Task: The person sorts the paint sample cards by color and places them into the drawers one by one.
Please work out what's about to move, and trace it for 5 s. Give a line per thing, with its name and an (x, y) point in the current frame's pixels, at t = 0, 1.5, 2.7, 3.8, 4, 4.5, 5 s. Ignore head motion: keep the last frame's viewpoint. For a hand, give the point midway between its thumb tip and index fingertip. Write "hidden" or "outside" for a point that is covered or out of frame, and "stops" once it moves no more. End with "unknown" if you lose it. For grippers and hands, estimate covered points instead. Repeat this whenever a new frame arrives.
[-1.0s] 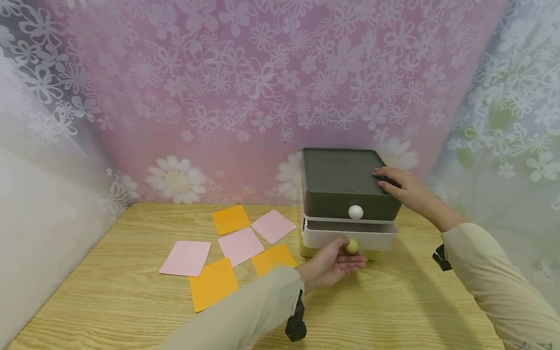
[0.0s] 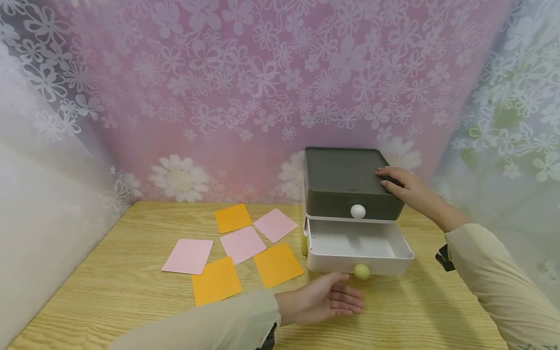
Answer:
orange paint sample card: (278, 264) (282, 264) (273, 266) (334, 249) (344, 248) (354, 241) (350, 240)
left hand: (360, 285) (287, 261) (278, 257) (327, 238) (338, 239) (347, 236) (349, 238)

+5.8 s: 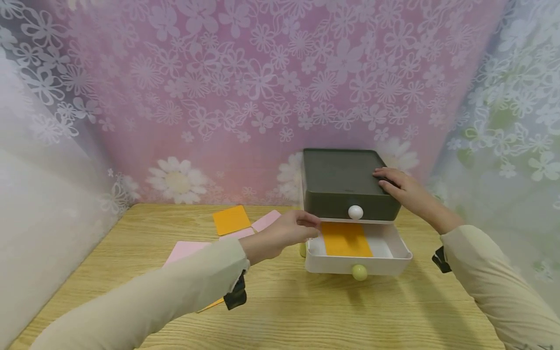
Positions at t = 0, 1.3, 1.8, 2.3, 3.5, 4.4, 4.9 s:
orange paint sample card: (211, 305) (216, 284) (221, 280) (223, 281) (238, 280) (280, 243) (330, 247)
left hand: (326, 229) (229, 276) (234, 273) (237, 274) (243, 265) (275, 230) (319, 236)

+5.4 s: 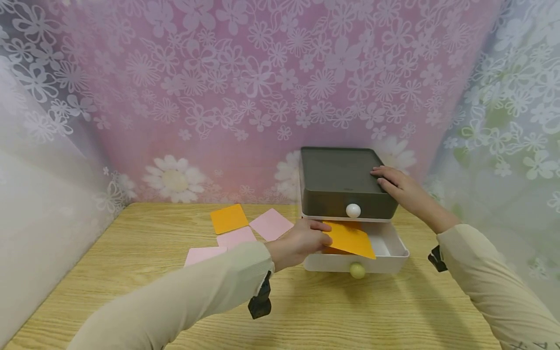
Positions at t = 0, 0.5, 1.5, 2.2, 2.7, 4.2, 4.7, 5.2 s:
left hand: (339, 236) (341, 234) (340, 235) (327, 219) (263, 211) (228, 221) (226, 225) (221, 225)

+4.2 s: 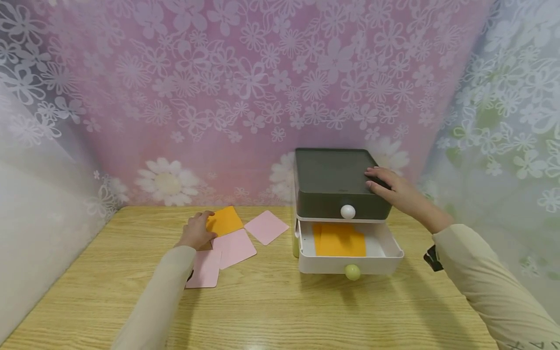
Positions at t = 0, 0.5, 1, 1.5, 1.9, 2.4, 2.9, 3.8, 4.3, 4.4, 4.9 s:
orange paint sample card: (224, 221) (222, 226) (213, 226) (206, 221) (220, 215) (266, 237) (318, 249) (341, 241) stops
left hand: (222, 223) (220, 227) (215, 228) (208, 221) (220, 216) (261, 234) (309, 245) (338, 241) (340, 243) (340, 243) (341, 235)

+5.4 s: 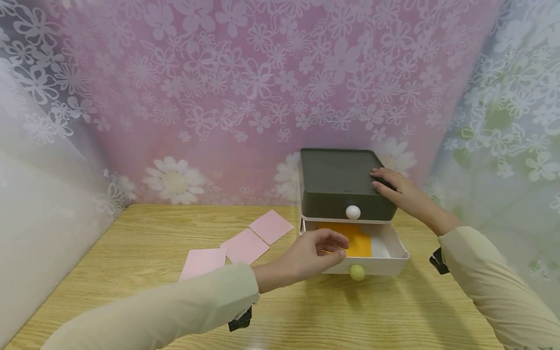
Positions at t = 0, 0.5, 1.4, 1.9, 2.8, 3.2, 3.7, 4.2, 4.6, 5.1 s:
white drawer with yellow-green knob: (355, 258) (355, 258) (354, 256) (346, 235) (344, 230) stops
green drawer with dark knob: hidden hidden hidden (340, 252) (340, 252) (339, 250) (339, 250) (343, 263) (346, 269) (347, 269)
left hand: (353, 250) (359, 279) (366, 271) (357, 243) (354, 258) (349, 257) (350, 257) (354, 279) (359, 292) (355, 297)

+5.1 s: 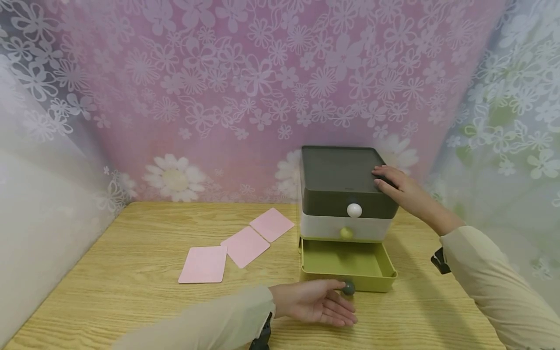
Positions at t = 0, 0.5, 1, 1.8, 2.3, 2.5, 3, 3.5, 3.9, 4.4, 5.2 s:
pink paint sample card: (246, 247) (246, 247) (246, 247) (250, 248) (251, 244) (252, 240) (255, 226) (289, 247) (325, 265) (345, 259) (341, 259)
pink paint sample card: (203, 264) (203, 264) (203, 264) (203, 264) (203, 264) (219, 276) (213, 270) stops
left hand: (356, 295) (299, 234) (258, 226) (255, 239) (257, 237) (257, 229) (257, 214) (286, 233) (318, 252) (335, 254) (338, 255)

